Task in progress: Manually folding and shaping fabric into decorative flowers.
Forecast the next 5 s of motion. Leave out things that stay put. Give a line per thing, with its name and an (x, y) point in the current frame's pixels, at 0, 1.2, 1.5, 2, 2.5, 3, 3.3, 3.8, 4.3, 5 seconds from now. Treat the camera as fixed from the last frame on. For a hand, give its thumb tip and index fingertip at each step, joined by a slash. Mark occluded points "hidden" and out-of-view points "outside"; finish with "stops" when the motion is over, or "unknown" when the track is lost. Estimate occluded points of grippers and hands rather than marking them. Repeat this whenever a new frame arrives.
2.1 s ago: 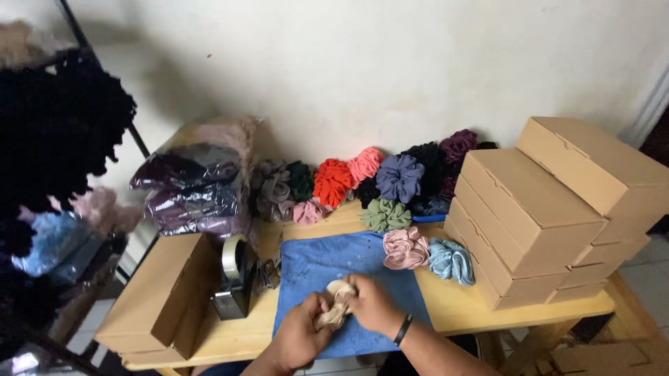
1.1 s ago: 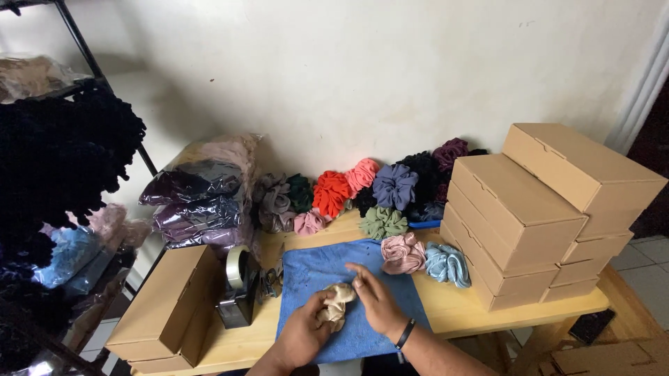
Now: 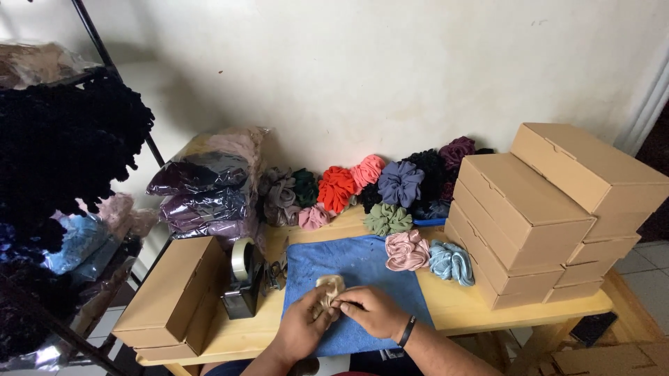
beige satin scrunchie: (329, 295) (333, 306) (335, 305) (335, 309) (332, 308) (333, 307) (329, 304) (332, 306) (328, 306) (335, 296)
left hand: (333, 310)/(333, 290) (334, 317)/(328, 301) (336, 314)/(335, 303) (337, 321)/(329, 289) (332, 315)/(329, 304) (335, 323)/(324, 272) (332, 314)/(333, 309) (337, 326)/(336, 321) (334, 321)/(339, 304) (321, 316)/(317, 288)
right hand: (338, 306)/(331, 305) (344, 291)/(341, 301) (348, 291)/(339, 298) (344, 297)/(349, 302) (346, 291)/(335, 298) (338, 300)/(343, 306) (351, 294)/(339, 298) (344, 289)/(335, 295) (338, 305)/(333, 309) (370, 272)/(368, 279)

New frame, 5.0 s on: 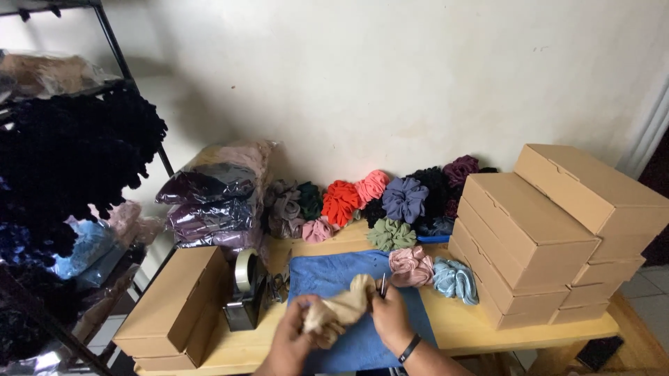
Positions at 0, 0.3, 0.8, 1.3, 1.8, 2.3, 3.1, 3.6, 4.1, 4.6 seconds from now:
beige satin scrunchie: (337, 311) (321, 313) (341, 319) (328, 304) (332, 310) (330, 311) (330, 313) (331, 315) (330, 312) (331, 317)
small black thread snips: (382, 287) (369, 296) hidden hidden hidden hidden hidden hidden hidden hidden
left hand: (322, 332)/(319, 303) (314, 314)/(307, 297) (343, 338)/(339, 299) (338, 329)/(337, 295) (334, 320)/(338, 296) (337, 322)/(336, 329) (337, 325)/(334, 330) (334, 326)/(337, 314) (341, 332)/(331, 339) (336, 326)/(337, 331)
right hand: (372, 288)/(370, 295) (356, 293)/(356, 300) (347, 307)/(352, 311) (357, 302)/(339, 299) (360, 298)/(344, 286) (351, 306)/(340, 297) (348, 304)/(337, 310) (361, 297)/(343, 298) (340, 319)/(342, 314) (354, 304)/(338, 307)

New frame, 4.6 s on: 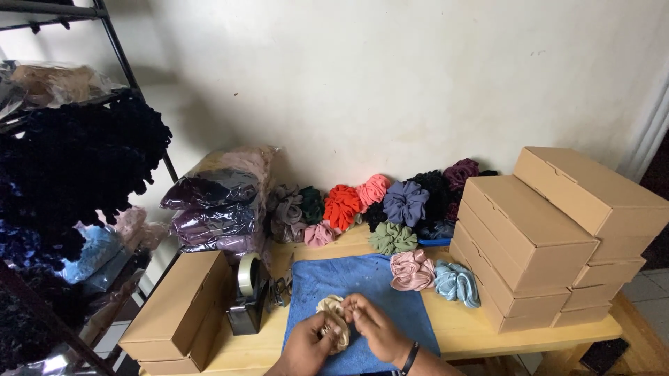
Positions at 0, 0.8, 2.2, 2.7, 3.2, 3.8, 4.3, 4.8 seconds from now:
small black thread snips: hidden (366, 308) (354, 334) hidden hidden hidden hidden (355, 340)
left hand: (338, 328)/(339, 333) (339, 335)/(335, 311) (342, 337)/(349, 312) (335, 335)/(332, 308) (343, 335)/(342, 323) (335, 333)/(319, 289) (333, 330)/(337, 331) (346, 344)/(344, 307)
right hand: (356, 306)/(341, 309) (354, 306)/(357, 314) (344, 333)/(347, 338) (358, 307)/(351, 309) (354, 319)/(346, 318) (349, 314)/(337, 308) (354, 309)/(348, 317) (350, 340)/(347, 340)

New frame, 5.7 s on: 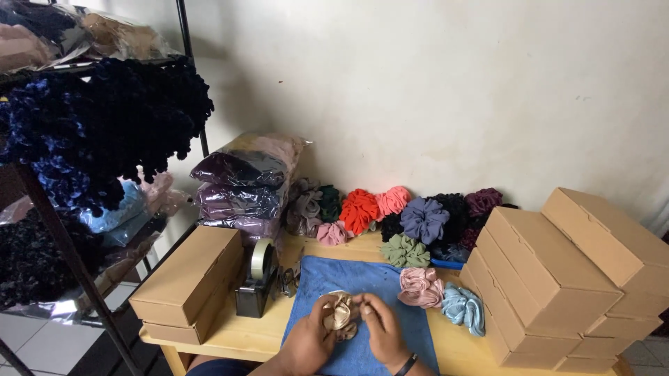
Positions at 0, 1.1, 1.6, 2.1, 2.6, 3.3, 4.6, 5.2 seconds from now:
beige satin scrunchie: (341, 315) (338, 319) (339, 323) (339, 330) (337, 323) (338, 326) (339, 324) (344, 327)
left hand: (332, 333)/(338, 297) (337, 338)/(336, 325) (337, 334)/(331, 329) (337, 343)/(353, 312) (337, 332)/(337, 332) (343, 340)/(334, 333) (339, 336)/(340, 328) (343, 345)/(346, 308)
right hand: (365, 306)/(355, 299) (349, 317)/(349, 319) (350, 314)/(347, 325) (349, 327)/(346, 326) (348, 318)/(347, 306) (354, 318)/(348, 303) (367, 307)/(347, 308) (355, 313)/(353, 316)

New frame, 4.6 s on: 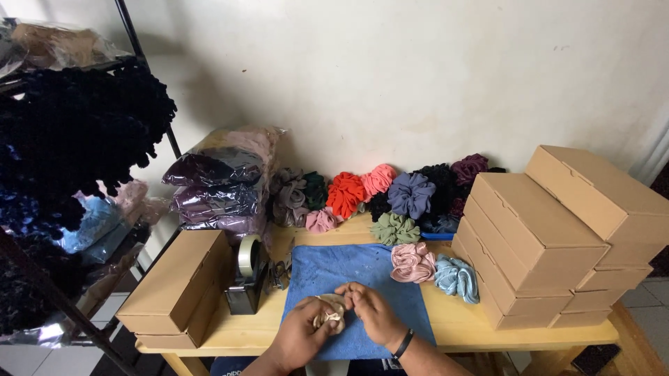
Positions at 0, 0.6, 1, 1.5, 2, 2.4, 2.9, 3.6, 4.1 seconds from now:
beige satin scrunchie: (330, 312) (335, 314) (337, 309) (345, 315) (351, 320) (332, 292) (337, 303) (334, 303) (330, 305)
small black thread snips: hidden (354, 303) (358, 293) (363, 291) (365, 288) (359, 300) (360, 291) (349, 305) hidden
left hand: (332, 324)/(332, 316) (336, 332)/(336, 295) (333, 327)/(340, 302) (357, 359)/(363, 331) (364, 357)/(368, 330) (332, 315)/(328, 274) (340, 320)/(342, 294) (330, 319)/(330, 275) (332, 311)/(341, 295)
right hand: (354, 292)/(337, 295) (345, 299)/(344, 303) (346, 295)/(346, 288) (356, 290)/(356, 294) (356, 294)/(354, 293) (347, 303)/(344, 292) (348, 289)/(355, 297) (342, 304)/(335, 295) (344, 305)/(340, 307)

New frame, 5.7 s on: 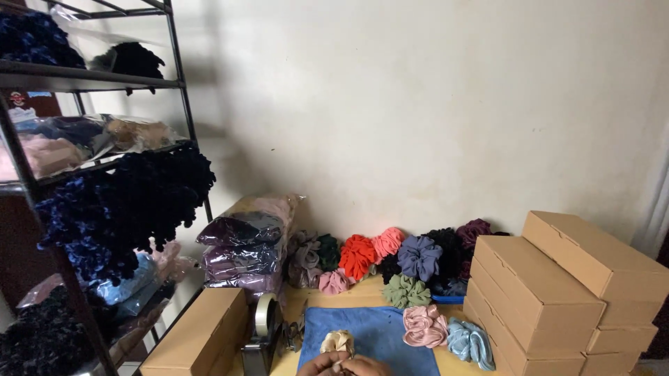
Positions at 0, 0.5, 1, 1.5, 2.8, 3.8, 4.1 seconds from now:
beige satin scrunchie: (338, 346) (337, 353) (342, 354) (347, 358) (342, 349) (343, 350) (334, 343)
small black thread snips: hidden (359, 369) (360, 373) (369, 361) (364, 361) (367, 356) (364, 369)
right hand: (342, 373)/(336, 367) (348, 367)/(340, 363) (352, 373)/(354, 369) (363, 356)/(363, 358) (349, 363)/(353, 361) (356, 356)/(353, 350) (353, 373)/(348, 359)

